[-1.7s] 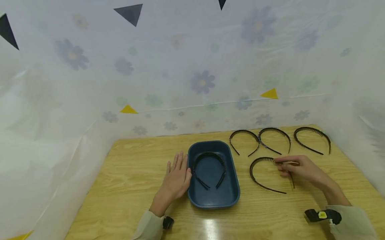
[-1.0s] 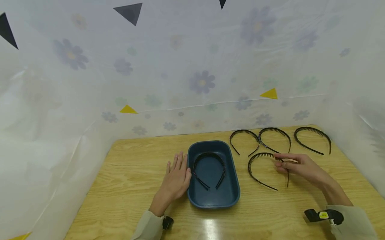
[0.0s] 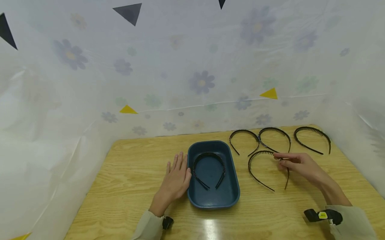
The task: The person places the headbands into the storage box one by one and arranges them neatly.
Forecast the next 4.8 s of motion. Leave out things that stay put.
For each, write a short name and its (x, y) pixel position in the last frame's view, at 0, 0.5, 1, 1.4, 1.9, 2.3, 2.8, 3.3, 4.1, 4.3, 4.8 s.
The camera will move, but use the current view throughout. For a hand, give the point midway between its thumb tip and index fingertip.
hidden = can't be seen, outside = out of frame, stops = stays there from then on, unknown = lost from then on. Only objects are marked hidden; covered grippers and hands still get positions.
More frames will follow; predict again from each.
black toothed headband: (268, 168) (268, 165) (267, 162) (265, 158) (263, 155) (259, 154) (256, 154) (254, 151) (247, 149) (245, 148) (236, 146)
right hand: (279, 158) (281, 156) (281, 155) (280, 152) (279, 150) (276, 150) (272, 149) (270, 148) (262, 143) (260, 142) (252, 140)

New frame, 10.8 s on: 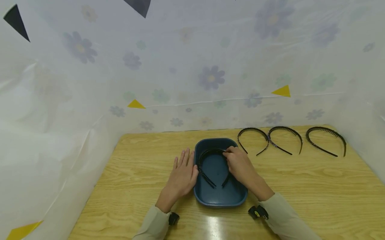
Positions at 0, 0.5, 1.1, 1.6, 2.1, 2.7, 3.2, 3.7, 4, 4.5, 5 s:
right hand: (226, 155) (225, 156) (229, 154) (238, 148) (252, 139) (265, 137) (268, 142) (268, 144) (266, 146) stops

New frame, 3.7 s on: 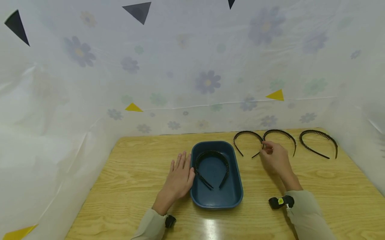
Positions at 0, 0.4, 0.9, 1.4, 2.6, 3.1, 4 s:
black toothed headband: (248, 143) (248, 143) (248, 146) (248, 149) (251, 150) (250, 152) (252, 145)

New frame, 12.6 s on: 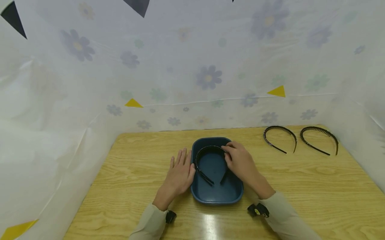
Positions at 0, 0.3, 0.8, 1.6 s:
right hand: (225, 151) (229, 148) (239, 143) (266, 132)

